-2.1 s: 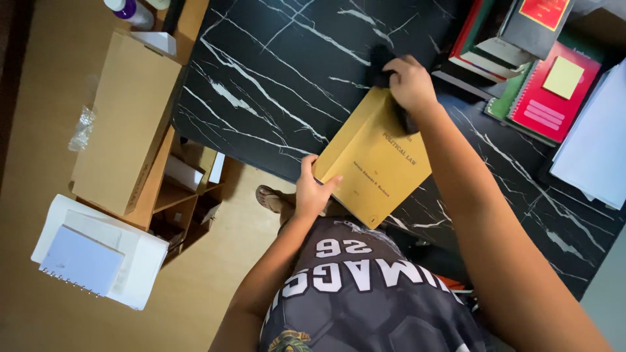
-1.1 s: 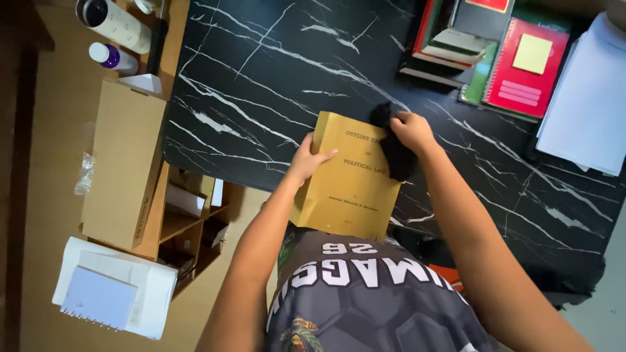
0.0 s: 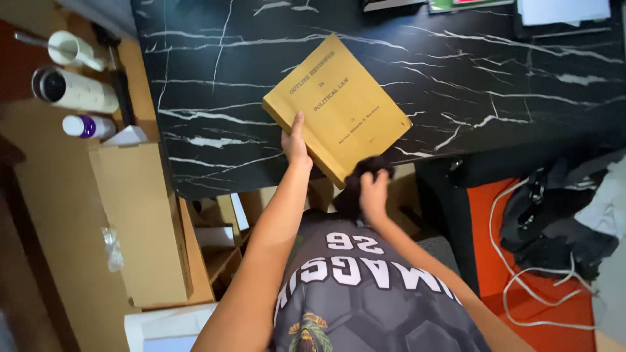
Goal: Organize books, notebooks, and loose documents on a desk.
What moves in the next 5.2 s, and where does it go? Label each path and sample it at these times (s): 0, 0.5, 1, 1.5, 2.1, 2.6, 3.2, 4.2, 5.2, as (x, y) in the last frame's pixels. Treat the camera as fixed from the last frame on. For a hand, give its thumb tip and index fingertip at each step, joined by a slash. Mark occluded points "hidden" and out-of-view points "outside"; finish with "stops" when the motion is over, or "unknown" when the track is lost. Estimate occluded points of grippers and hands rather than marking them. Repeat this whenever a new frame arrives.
yellow political law book: (335, 110) (344, 107) (343, 109) (293, 139) (308, 120) (291, 106) (296, 109) (278, 105) (271, 107)
black cloth: (360, 186) (449, 105) (442, 112) (436, 119) (413, 138) stops
left hand: (299, 115)/(294, 114) (315, 121)/(302, 111) (312, 119)/(312, 112) (277, 135)/(260, 128) (268, 99)/(272, 89) (226, 59)/(216, 50) outside (278, 88)/(286, 87) (231, 133)/(247, 123)
right hand: (367, 174)/(369, 167) (466, 108)/(458, 92) (328, 216)/(332, 212) (446, 110)/(443, 112) (335, 133)/(330, 107) (340, 143)/(340, 107) (414, 16)/(411, 28) (324, 112)/(327, 116) (333, 167)/(321, 141)

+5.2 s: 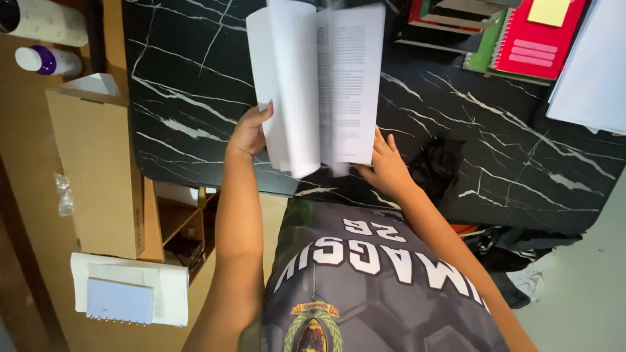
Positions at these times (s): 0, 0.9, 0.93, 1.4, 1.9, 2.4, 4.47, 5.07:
yellow political law book: (318, 88) (306, 91) (306, 91) (299, 94) (279, 89) (299, 91) (356, 93) (356, 93)
stack of hardcover books: (450, 22) (450, 22) (450, 22) (450, 22) (450, 22) (450, 22) (469, 1) (475, 11)
left hand: (270, 102)/(285, 97) (257, 106)/(269, 104) (256, 105)/(269, 104) (237, 100)/(247, 100) (189, 91)/(195, 94) (246, 93)/(247, 87) outside outside
right hand: (360, 168)/(356, 138) (368, 166)/(362, 139) (368, 166)/(362, 139) (368, 165)/(361, 138) (367, 165)/(362, 137) (366, 166)/(360, 135) outside outside

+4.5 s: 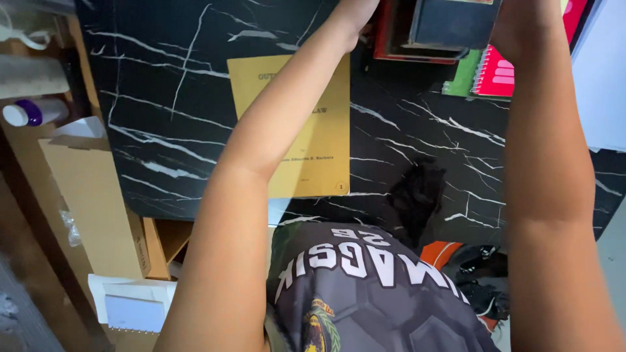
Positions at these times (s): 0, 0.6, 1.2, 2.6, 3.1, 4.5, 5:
yellow political law book: (298, 132) (298, 132) (298, 132) (298, 132) (298, 132) (230, 134) (293, 69)
stack of hardcover books: (435, 27) (441, 36) (453, 26) (284, 147) (289, 137) (285, 138) (358, 69)
left hand: outside outside/(404, 2) outside (227, 140)/(252, 133) (246, 133)/(260, 132) (219, 150)/(239, 139) (284, 86)/(292, 78)
right hand: (470, 8)/(475, 7) outside (510, 3)/outside (305, 158)/(307, 128) (308, 145)/(311, 116) (339, 175)/(329, 171) (391, 120)/(374, 112)

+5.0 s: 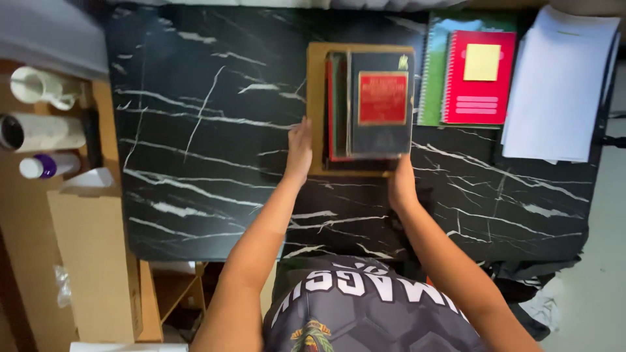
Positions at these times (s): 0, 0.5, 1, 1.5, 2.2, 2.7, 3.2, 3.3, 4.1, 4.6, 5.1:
yellow political law book: (317, 110) (337, 68) (337, 68) (487, 100) stops
black cloth: (398, 220) (398, 220) (398, 220) (398, 220) (406, 187) (378, 231) (346, 282) stops
stack of hardcover books: (372, 106) (394, 50) (395, 46) outside stops
white folder of papers: (127, 347) (127, 347) (127, 347) (127, 347) (127, 347) (127, 347) (127, 347) (127, 347) outside outside outside
left hand: (308, 124)/(312, 117) (344, 129)/(330, 87) (348, 127)/(332, 94) (338, 133)/(319, 103) outside outside outside outside outside outside outside
right hand: (405, 147)/(387, 141) (439, 112)/(418, 110) (418, 127)/(407, 127) (416, 160)/(417, 146) (400, 215)/(403, 192) (341, 269)/(331, 270) (299, 305)/(288, 292) (280, 338)/(271, 327) outside outside outside

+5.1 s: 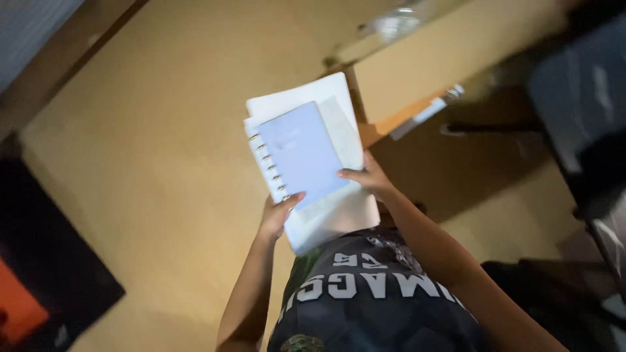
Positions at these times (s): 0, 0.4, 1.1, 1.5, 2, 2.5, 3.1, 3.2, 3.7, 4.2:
black cloth: (537, 188) (537, 188) hidden hidden hidden hidden outside outside outside outside
light blue ring-bound notebook: (298, 156) (530, 160) outside outside outside outside outside outside outside outside
printed form sheet: (339, 137) (593, 164) outside outside outside outside outside stops
white folder of papers: (328, 200) (465, 224) outside outside outside outside outside stops
left hand: (304, 196)/(302, 186) (446, 197)/(442, 170) outside outside outside (608, 201)/(605, 200) outside outside outside outside
right hand: (340, 172)/(349, 151) (533, 218)/(562, 196) outside outside outside outside outside outside outside outside

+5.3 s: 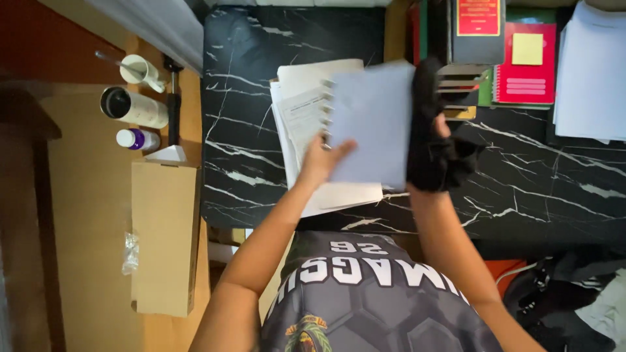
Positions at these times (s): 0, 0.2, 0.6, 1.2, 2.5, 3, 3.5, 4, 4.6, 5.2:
black cloth: (435, 142) (413, 154) (407, 198) (410, 185) (410, 185) (410, 185) (410, 185) (410, 185) (410, 185) hidden
light blue ring-bound notebook: (369, 125) (366, 150) (242, 169) (223, 183) (223, 183) (223, 183) (223, 183) (223, 183) (223, 183) hidden
printed form sheet: (305, 127) (305, 127) (305, 127) (309, 153) (311, 164) (271, 161) (229, 171) stops
white folder of papers: (318, 147) (318, 147) (318, 147) (318, 147) (318, 147) (318, 147) (318, 147) (318, 147) (321, 161) (358, 157)
left hand: (353, 139)/(340, 135) (357, 167)/(351, 161) (232, 185)/(229, 178) (243, 189)/(211, 179) (289, 192)/(291, 178) (259, 192)/(258, 180) (216, 200)/(214, 188) (217, 195)/(193, 181) (326, 178)/(325, 168) (277, 161)/(276, 153)
right hand: (437, 105)/(410, 95) (397, 122)/(378, 118) (393, 182)/(384, 164) (353, 157)/(370, 140) (361, 185)/(360, 182) (348, 211)/(346, 194) (340, 223)/(328, 189) (338, 223)/(335, 187) (334, 214)/(350, 170) (430, 192)/(429, 184)

